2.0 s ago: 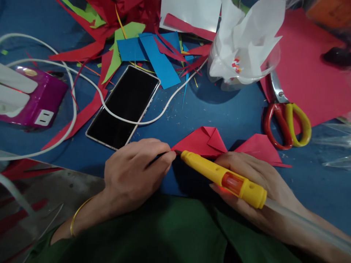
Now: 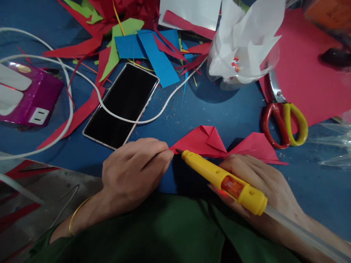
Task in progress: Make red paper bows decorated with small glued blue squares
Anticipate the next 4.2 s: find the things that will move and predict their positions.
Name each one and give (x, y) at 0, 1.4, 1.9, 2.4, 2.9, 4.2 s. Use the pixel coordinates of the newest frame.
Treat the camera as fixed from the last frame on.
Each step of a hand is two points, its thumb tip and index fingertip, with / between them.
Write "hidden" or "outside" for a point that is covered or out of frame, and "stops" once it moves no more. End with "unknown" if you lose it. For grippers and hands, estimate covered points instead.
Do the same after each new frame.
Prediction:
yellow hot glue gun: (224, 180) (259, 196) (254, 192) (252, 191) (255, 195) outside
left hand: (168, 155)/(174, 154) (169, 158)/(173, 153) (188, 180)/(182, 146) (188, 182)/(180, 146) (190, 184)/(185, 147) (191, 181)/(186, 133)
right hand: (217, 178)/(221, 182) (242, 198)/(247, 199) (239, 195)/(245, 198) (238, 195)/(244, 196) (240, 196)/(243, 200) outside

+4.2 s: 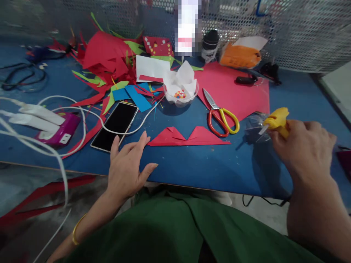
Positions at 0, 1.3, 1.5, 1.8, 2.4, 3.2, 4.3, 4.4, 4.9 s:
yellow hot glue gun: (279, 121) (279, 129) stops
folded red paper bow: (187, 140) (187, 140) (187, 140) (187, 140) (187, 140) (187, 138) (184, 144) (183, 145) (181, 146)
left hand: (157, 162)/(147, 132) (169, 161)/(167, 147) (182, 166)/(179, 145) (183, 165)/(179, 144) (177, 171)/(171, 149) (162, 150)/(163, 144) (181, 150)/(189, 136) (180, 156)/(184, 143) (182, 169)/(186, 166)
right hand: (270, 129)/(284, 125) (208, 148)/(202, 143) (206, 147)/(200, 143) (207, 147)/(201, 143) (175, 164)/(171, 148) (212, 141)/(212, 146) (202, 157)/(195, 153) (200, 158)/(195, 156) (197, 162)/(192, 162)

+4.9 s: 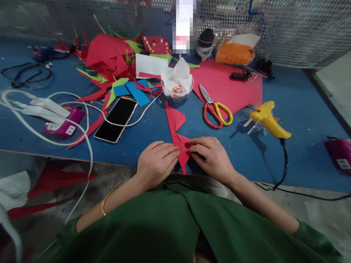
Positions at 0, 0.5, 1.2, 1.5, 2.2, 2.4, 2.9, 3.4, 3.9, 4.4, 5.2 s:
left hand: (177, 156)/(181, 154) (177, 152)/(177, 155) (175, 149)/(173, 154) (176, 149)/(178, 148) (183, 171)/(183, 151) (182, 169)/(185, 153) (182, 175)/(183, 151) (181, 171)/(178, 147) (183, 175)/(182, 151) (183, 180)/(181, 153) (167, 121)/(164, 114)
right hand: (192, 151)/(188, 151) (190, 148)/(189, 150) (189, 148)/(191, 149) (188, 148)/(192, 150) (200, 150)/(193, 144) (193, 166)/(180, 155) (190, 167)/(181, 154) (189, 167)/(180, 155) (189, 167)/(181, 154) (191, 167)/(183, 156) (176, 115)/(180, 116)

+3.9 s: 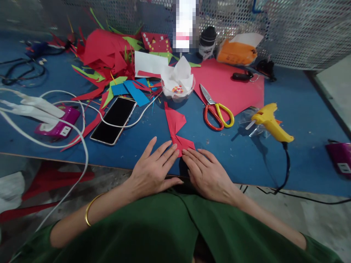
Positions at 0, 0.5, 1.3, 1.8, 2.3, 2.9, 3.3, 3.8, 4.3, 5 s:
folded red paper bow: (176, 133) (176, 133) (174, 135) (174, 139) (175, 131) (211, 151) (187, 137) (186, 138) (186, 134) (187, 134)
left hand: (183, 179)/(182, 154) (184, 185)/(181, 156) (167, 123)/(164, 115) (168, 125)/(164, 116) (178, 122)/(177, 125) (191, 132)/(205, 139) (187, 150)/(193, 151) (184, 161)/(185, 161) (181, 153)/(180, 156) (180, 151)/(178, 156)
right hand: (189, 171)/(181, 157) (191, 171)/(183, 159) (176, 116)/(180, 117) (176, 118)/(179, 119) (197, 108)/(197, 118) (219, 149)/(201, 147) (196, 158)/(189, 157) (196, 157)/(192, 159) (195, 153)/(195, 156) (194, 154)/(196, 158)

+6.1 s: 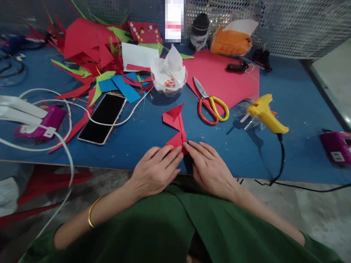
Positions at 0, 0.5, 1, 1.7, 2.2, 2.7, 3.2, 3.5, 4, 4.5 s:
folded red paper bow: (179, 130) (180, 131) (180, 130) (178, 130) (178, 129) (181, 131) (182, 134) (183, 133) (183, 134) (162, 121)
left hand: (179, 168)/(185, 154) (179, 170)/(186, 156) (182, 181)/(185, 161) (189, 179)/(187, 156) (189, 179)/(186, 156) (180, 174)/(181, 157) (175, 173)/(177, 159) (176, 164)/(173, 150) (178, 154)/(178, 157) (151, 128)/(147, 126)
right hand: (195, 165)/(184, 147) (197, 173)/(184, 157) (197, 170)/(183, 155) (195, 161)/(181, 148) (197, 167)/(184, 150) (194, 169)/(184, 153) (195, 169)/(182, 156) (200, 170)/(189, 158) (203, 149)/(197, 140) (186, 115)/(179, 113)

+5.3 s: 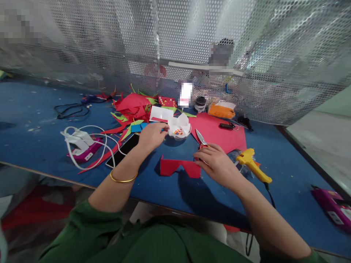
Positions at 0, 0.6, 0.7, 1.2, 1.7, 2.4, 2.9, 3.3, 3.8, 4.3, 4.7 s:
scissors with red and yellow handles: (205, 145) (205, 145) (205, 145) (205, 146) (208, 135) (216, 141) (209, 144) (210, 144) (216, 144) (215, 145) (209, 144)
blue paper strip: (145, 126) (145, 126) (145, 126) (149, 133) (152, 127) (193, 125) (193, 135) (197, 133) (192, 131) (192, 133) (180, 123)
left hand: (165, 131)/(169, 129) (154, 131)/(143, 131) (153, 131)/(141, 130) (151, 132)/(143, 128) (151, 132)/(148, 130) (191, 130)/(188, 132) (192, 130)/(189, 142) (197, 139)/(198, 138) (195, 137)/(187, 138) (199, 144)/(196, 142) (190, 133)/(187, 134)
right hand: (196, 160)/(192, 159) (207, 154)/(209, 153) (208, 157)/(212, 155) (210, 154)/(210, 148) (204, 139)/(204, 138) (207, 141)/(207, 136) (197, 146)/(200, 140) (201, 146)/(201, 141) (208, 141)/(205, 135) (201, 146)/(206, 137) (200, 151)/(201, 140)

